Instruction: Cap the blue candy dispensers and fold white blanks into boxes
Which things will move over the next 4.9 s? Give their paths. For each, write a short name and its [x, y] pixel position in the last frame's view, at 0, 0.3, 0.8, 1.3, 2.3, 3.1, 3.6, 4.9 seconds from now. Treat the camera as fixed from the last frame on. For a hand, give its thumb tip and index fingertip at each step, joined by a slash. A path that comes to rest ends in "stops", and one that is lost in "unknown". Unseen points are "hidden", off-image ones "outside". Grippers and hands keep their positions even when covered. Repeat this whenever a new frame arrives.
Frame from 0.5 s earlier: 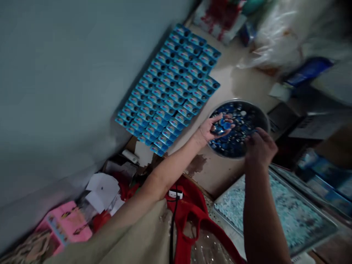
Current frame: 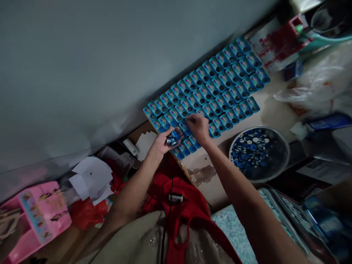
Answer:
handful of blue and silver caps: [174, 138] [166, 134] [167, 131] [175, 136] [174, 131] [175, 126] [176, 124] [166, 118]
left hand: [174, 128]/[179, 129] [166, 122]/[172, 123] [168, 122]/[175, 123] [177, 125]/[179, 127] [179, 122]/[180, 124] [179, 119]/[185, 115] [178, 112]/[185, 112] [162, 108]/[169, 107]
right hand: [189, 121]/[187, 120] [181, 117]/[180, 116] [180, 115]/[179, 110] [178, 133]/[178, 133] [182, 126]/[175, 120] [194, 107]/[190, 106] [191, 107]/[192, 104] [176, 100]/[175, 99]

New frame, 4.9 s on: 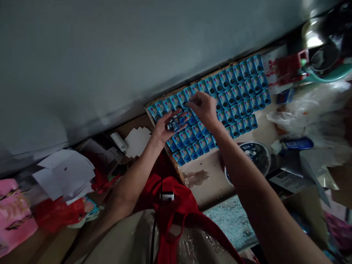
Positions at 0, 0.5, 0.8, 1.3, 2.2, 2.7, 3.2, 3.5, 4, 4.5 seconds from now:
handful of blue and silver caps: [175, 122] [172, 125] [166, 121] [170, 123] [167, 124] [172, 132] [163, 130] [164, 133] [168, 135] [158, 134]
left hand: [172, 111]/[180, 111] [170, 115]/[176, 114] [163, 111]/[170, 109] [166, 113]/[174, 109] [160, 114]/[168, 111] [166, 121]/[173, 121] [154, 118]/[164, 115] [157, 120]/[166, 120] [163, 122]/[170, 126] [149, 121]/[160, 119]
right hand: [188, 106]/[187, 103] [190, 111]/[187, 110] [187, 103]/[185, 102] [182, 109]/[181, 107] [179, 105]/[180, 100] [177, 120]/[174, 120] [174, 110]/[175, 106] [170, 118]/[165, 117] [170, 126]/[166, 127] [167, 113]/[166, 111]

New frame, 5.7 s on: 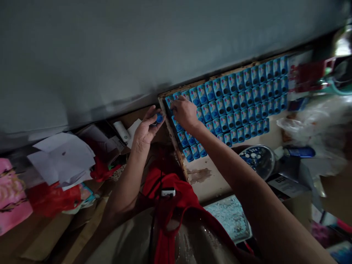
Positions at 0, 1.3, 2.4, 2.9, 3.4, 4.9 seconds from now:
handful of blue and silver caps: [157, 118] [223, 149] [238, 129] [237, 131] [238, 132] [233, 130]
left hand: [156, 117]/[153, 106] [230, 147]/[229, 142] [242, 124]/[241, 121] [243, 127]/[239, 124] [243, 131]/[245, 129] [242, 131]/[236, 129]
right hand: [176, 108]/[172, 109] [236, 151]/[231, 149] [246, 130]/[246, 129] [248, 130]/[246, 126] [241, 135]/[239, 134] [234, 133]/[235, 134]

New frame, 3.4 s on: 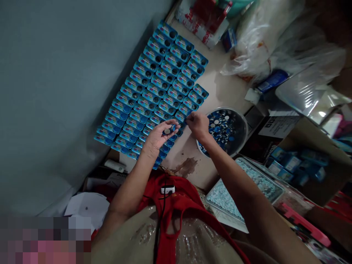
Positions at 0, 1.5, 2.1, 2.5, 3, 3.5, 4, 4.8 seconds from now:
handful of blue and silver caps: [170, 130] [165, 130] [169, 138] [168, 134] [170, 132] [164, 121] [161, 119] [150, 130]
left hand: [173, 126]/[174, 122] [173, 125]/[169, 127] [179, 131]/[173, 135] [168, 130]/[171, 127] [175, 124]/[173, 125] [165, 116]/[165, 116] [165, 118]/[163, 115] [151, 117]/[153, 120]
right hand: [189, 120]/[187, 120] [183, 123]/[184, 122] [175, 136]/[174, 135] [181, 131]/[181, 130] [172, 131]/[173, 125] [180, 106]/[177, 105] [177, 102]/[178, 99] [175, 110]/[173, 110]

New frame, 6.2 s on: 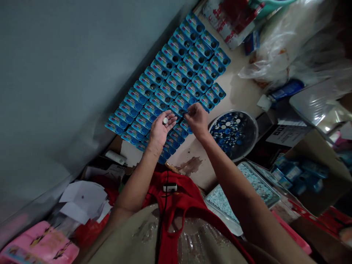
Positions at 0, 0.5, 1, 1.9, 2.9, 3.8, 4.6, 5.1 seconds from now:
handful of blue and silver caps: [166, 121] [160, 118] [169, 125] hidden hidden hidden hidden hidden
handful of blue and silver caps: hidden hidden hidden hidden hidden [227, 126] [227, 130] [214, 133]
left hand: [164, 112]/[169, 112] [151, 106]/[163, 109] [156, 114]/[174, 115] [170, 121]/[168, 121] [173, 119]/[171, 112] [230, 116]/[232, 119] [227, 120]/[232, 121] [215, 123]/[219, 123]
right hand: [186, 115]/[185, 112] [181, 110]/[182, 106] [169, 126]/[171, 124] [177, 120]/[176, 124] unknown

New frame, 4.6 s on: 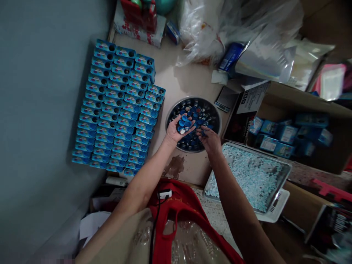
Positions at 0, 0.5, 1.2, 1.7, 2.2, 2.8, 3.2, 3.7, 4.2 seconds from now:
handful of blue and silver caps: [184, 125] [166, 134] [105, 143] [108, 132] [118, 137] [109, 139] [112, 140] [119, 143] [111, 143]
left hand: [180, 115]/[185, 115] [163, 125]/[167, 123] [98, 137]/[100, 134] [100, 126]/[105, 122] [108, 127]/[112, 125] [98, 131]/[105, 124] [102, 134]/[107, 125] [110, 138]/[116, 129] [100, 137]/[107, 130]
right hand: [202, 130]/[201, 128] [194, 134]/[195, 130] [123, 109]/[122, 107] [123, 106]/[121, 101] [111, 129]/[109, 131] [121, 111]/[121, 111] [114, 120]/[114, 117] [117, 128]/[116, 128] [122, 120]/[118, 114]

